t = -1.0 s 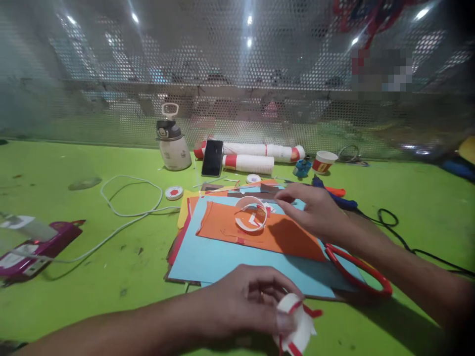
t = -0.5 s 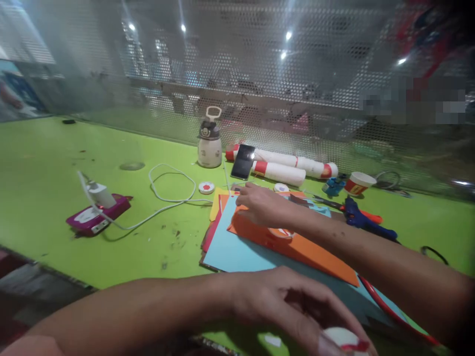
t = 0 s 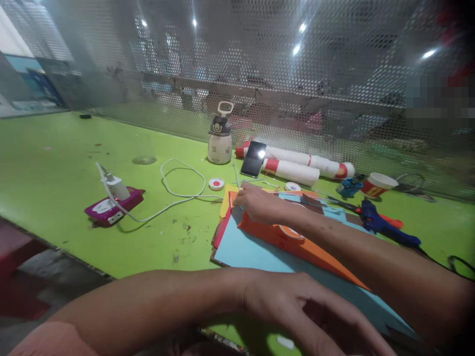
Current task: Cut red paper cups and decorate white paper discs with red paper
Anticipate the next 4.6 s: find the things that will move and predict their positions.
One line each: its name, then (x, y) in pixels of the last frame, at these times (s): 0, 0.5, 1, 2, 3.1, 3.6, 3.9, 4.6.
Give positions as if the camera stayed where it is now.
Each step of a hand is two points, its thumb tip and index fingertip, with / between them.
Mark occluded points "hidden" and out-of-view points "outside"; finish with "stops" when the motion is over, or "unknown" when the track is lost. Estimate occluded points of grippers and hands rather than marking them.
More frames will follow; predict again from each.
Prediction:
white paper disc with red tabs: (368, 352) (361, 349) outside (361, 343) (356, 333) (355, 331) (353, 331) (327, 268)
cut paper cup ring: (289, 232) (289, 232) (289, 232) (334, 209) (351, 208) (333, 216) stops
left hand: outside outside/(392, 349) outside (365, 351)/(372, 327) (358, 328)/(362, 315) (360, 330)/(364, 317) (355, 326)/(360, 316) (326, 256)/(329, 251)
right hand: (237, 213)/(234, 206) (281, 193)/(281, 192) (293, 207)/(297, 207) (334, 197)/(335, 196) (356, 211)/(346, 187) (336, 210)/(329, 196) (339, 208)/(331, 197) (334, 207)/(334, 205)

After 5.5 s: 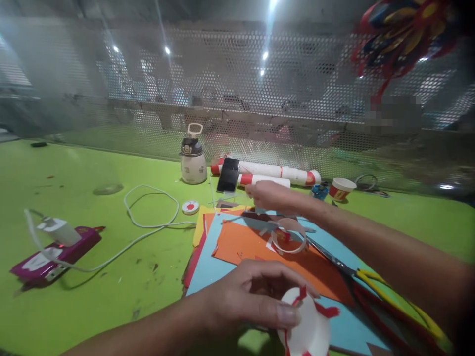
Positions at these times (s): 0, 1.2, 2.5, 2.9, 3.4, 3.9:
white paper disc with red tabs: (305, 323) (304, 304) (298, 288) (299, 292) stops
clear plastic strip: hidden (243, 142) (285, 120) hidden hidden hidden
left hand: (303, 322)/(318, 299) (295, 315)/(313, 291) (293, 295)/(304, 281) (293, 297)/(306, 284) (297, 298)/(309, 286) (293, 296)/(307, 283)
right hand: (247, 202)/(244, 196) (250, 151)/(252, 145) (281, 140)/(283, 135) (265, 166)/(265, 164) (264, 172)/(264, 169) (243, 170)/(243, 167)

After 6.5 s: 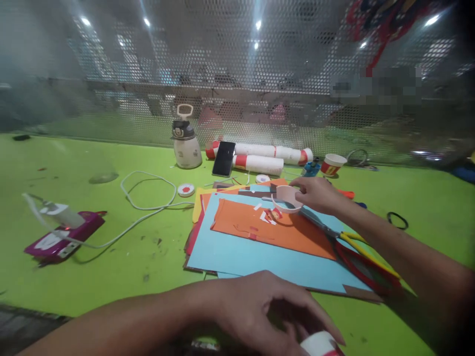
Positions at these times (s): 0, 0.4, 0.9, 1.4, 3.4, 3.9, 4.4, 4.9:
white paper disc with red tabs: hidden (313, 324) (235, 185) (126, 173) (271, 263) (275, 251) (271, 243) (271, 243)
cut paper cup ring: (287, 199) (281, 207) stops
right hand: (289, 191)/(290, 186) (289, 178)/(294, 182) (312, 199)/(308, 200) (308, 216)/(303, 219) (282, 252)/(285, 256) (281, 239)/(288, 249) (290, 232)/(287, 232) (235, 276)/(227, 264)

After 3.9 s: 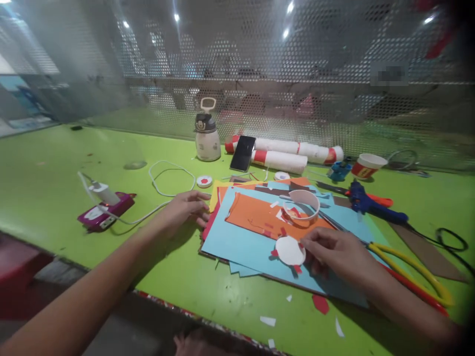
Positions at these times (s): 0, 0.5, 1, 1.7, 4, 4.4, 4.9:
orange paper strip: hidden hidden hidden hidden hidden (168, 210) (254, 261)
stack of colored paper sheets: (278, 232) (277, 229) (281, 230) (281, 232) (293, 232) (283, 234) (283, 234)
left hand: (210, 207)/(210, 200) (220, 210)/(219, 205) (210, 202)/(211, 199) (209, 266)/(207, 261) unknown
right hand: (298, 240)/(304, 251) (310, 234)/(306, 233) (247, 269)/(240, 256) (244, 256)/(249, 265) (256, 245)/(251, 250) (233, 266)/(240, 266) (254, 269)/(264, 284)

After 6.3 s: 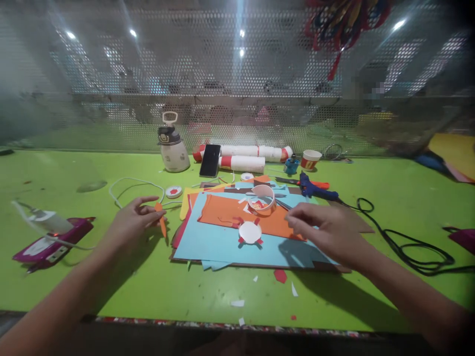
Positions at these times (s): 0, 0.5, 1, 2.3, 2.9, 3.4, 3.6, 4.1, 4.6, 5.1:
orange paper strip: (161, 220) (170, 219) (170, 223) hidden (146, 229) (173, 242) (191, 238) (205, 236) (219, 232) (233, 229)
left hand: (168, 211)/(160, 200) (181, 215)/(174, 201) (173, 209)/(171, 206) (188, 202)/(187, 201) (152, 207)/(153, 205) (173, 218)/(175, 217) (192, 216)/(192, 215) (155, 212)/(154, 209) (220, 224)/(223, 228) (226, 230)/(224, 227)
right hand: (289, 220)/(289, 229) (282, 229)/(284, 239) (185, 230)/(185, 231) unknown

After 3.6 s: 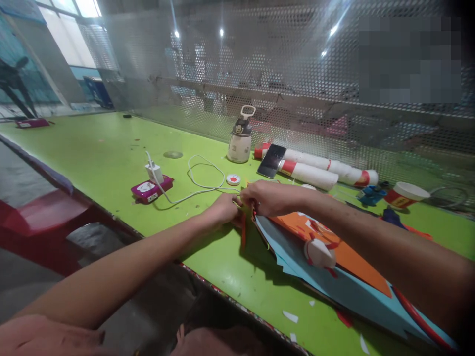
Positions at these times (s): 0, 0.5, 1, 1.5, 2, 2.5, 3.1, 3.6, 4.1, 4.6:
orange paper strip: (243, 227) (258, 231) (273, 234) (291, 238) (292, 236) (330, 245) (325, 240) (344, 259) (326, 250) (325, 260)
left hand: (251, 207)/(248, 206) (224, 192)/(222, 189) (291, 228)/(291, 233) (283, 235)/(281, 231) (280, 232)/(277, 232) (308, 234)/(307, 229) (304, 229)/(296, 229) (303, 240)/(295, 239) (312, 246)/(308, 242) (318, 248)/(309, 242)
right hand: (258, 208)/(251, 213) (236, 224)/(237, 220) (350, 209)/(337, 210) (360, 265)/(343, 266) (357, 270)/(340, 269) (359, 242)/(348, 243) (348, 248)/(353, 271) (344, 250)/(360, 285) (331, 252)/(351, 291) (351, 262)/(358, 292)

